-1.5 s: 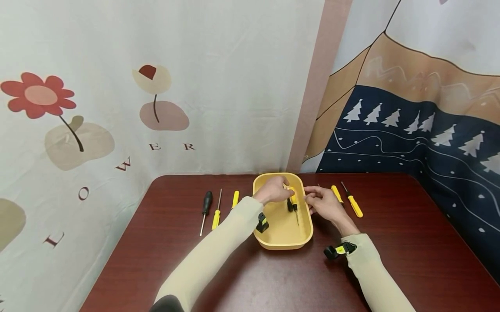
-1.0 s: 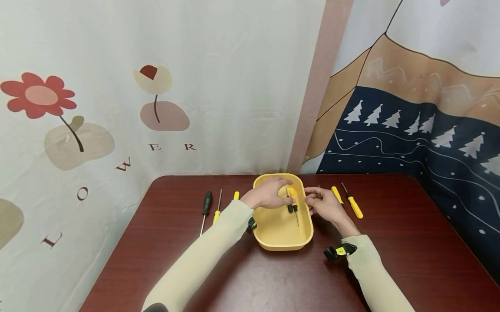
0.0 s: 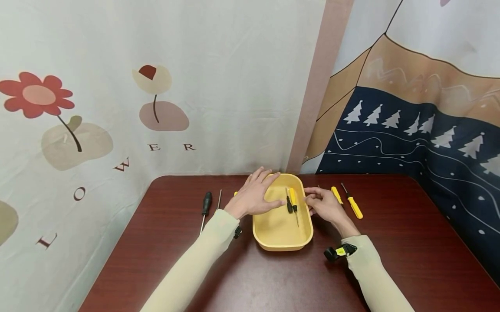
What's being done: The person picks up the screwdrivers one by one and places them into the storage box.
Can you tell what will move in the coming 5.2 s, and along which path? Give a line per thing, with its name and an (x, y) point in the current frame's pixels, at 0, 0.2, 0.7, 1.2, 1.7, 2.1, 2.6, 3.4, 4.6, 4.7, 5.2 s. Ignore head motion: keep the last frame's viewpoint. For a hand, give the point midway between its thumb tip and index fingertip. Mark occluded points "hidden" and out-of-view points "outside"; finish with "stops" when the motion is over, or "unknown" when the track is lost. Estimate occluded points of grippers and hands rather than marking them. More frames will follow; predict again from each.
large black-handled screwdriver: (205, 212) (205, 212) (205, 212) (205, 212) (205, 212) (205, 212) (205, 212) (205, 212) (205, 209) (206, 207) (210, 200)
left hand: (276, 188) (272, 187) (263, 182) unknown

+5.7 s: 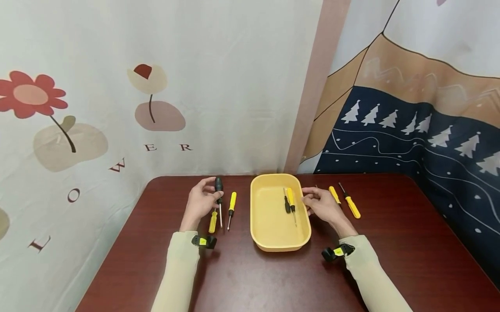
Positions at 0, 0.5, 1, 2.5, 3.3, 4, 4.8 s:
large black-handled screwdriver: (220, 199) (232, 202) (240, 203) (264, 195) (272, 201) (278, 203) (282, 204)
left hand: (211, 185) (224, 187) (234, 188) (258, 180) (268, 185) (272, 195) (276, 197)

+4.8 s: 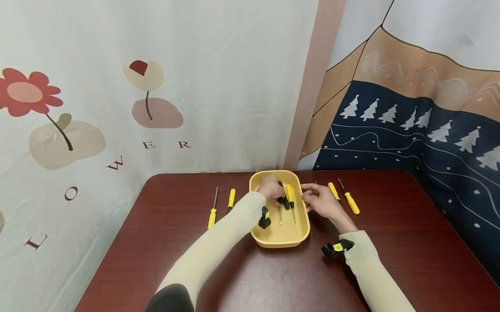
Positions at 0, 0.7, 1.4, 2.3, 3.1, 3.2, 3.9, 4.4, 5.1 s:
left hand: (275, 194) (276, 194) (276, 193) (281, 185) (285, 186) (284, 186) (272, 182) (259, 178) (230, 176)

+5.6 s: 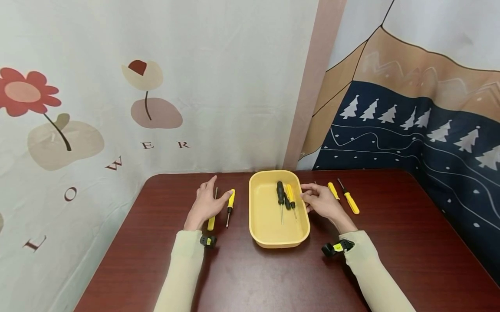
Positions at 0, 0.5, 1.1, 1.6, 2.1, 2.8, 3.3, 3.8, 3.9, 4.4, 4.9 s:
yellow-handled screwdriver with long silver shaft: (212, 213) (212, 213) (214, 209) (215, 209) (214, 208) (214, 203) (215, 200) (219, 197) (220, 197) (223, 197) (226, 195)
left hand: (215, 184) (210, 193) (208, 202) (208, 207) (208, 207) (207, 200) (209, 197) (212, 195) (213, 194) (217, 193) (220, 192)

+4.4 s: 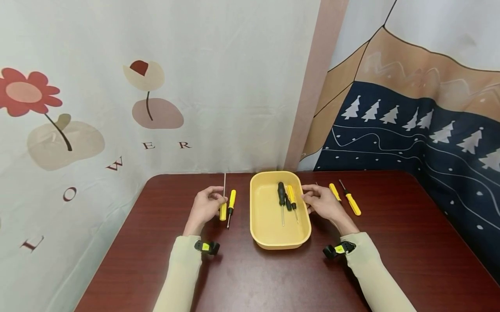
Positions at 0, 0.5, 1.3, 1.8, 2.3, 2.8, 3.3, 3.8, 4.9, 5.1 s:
yellow-handled screwdriver with long silver shaft: (223, 198) (227, 196) (236, 196) (242, 193) (249, 193) (256, 193) (266, 195) (270, 197) (277, 210) (278, 210)
left hand: (218, 193) (221, 192) (230, 192) (237, 189) (244, 190) (251, 190) (260, 192) (262, 198) (271, 201) (271, 203)

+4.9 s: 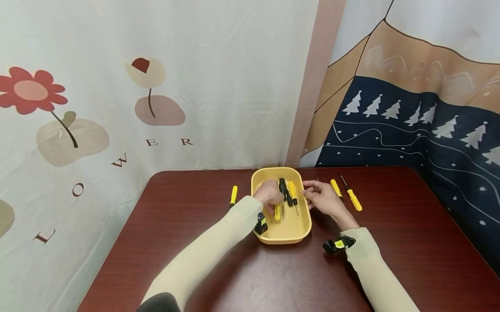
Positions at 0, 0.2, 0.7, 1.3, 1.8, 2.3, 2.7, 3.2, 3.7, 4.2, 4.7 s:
left hand: (272, 197) (272, 199) (273, 201) (275, 201) (274, 197) (272, 181) (265, 174) (252, 173) (240, 175) (232, 181) (228, 186)

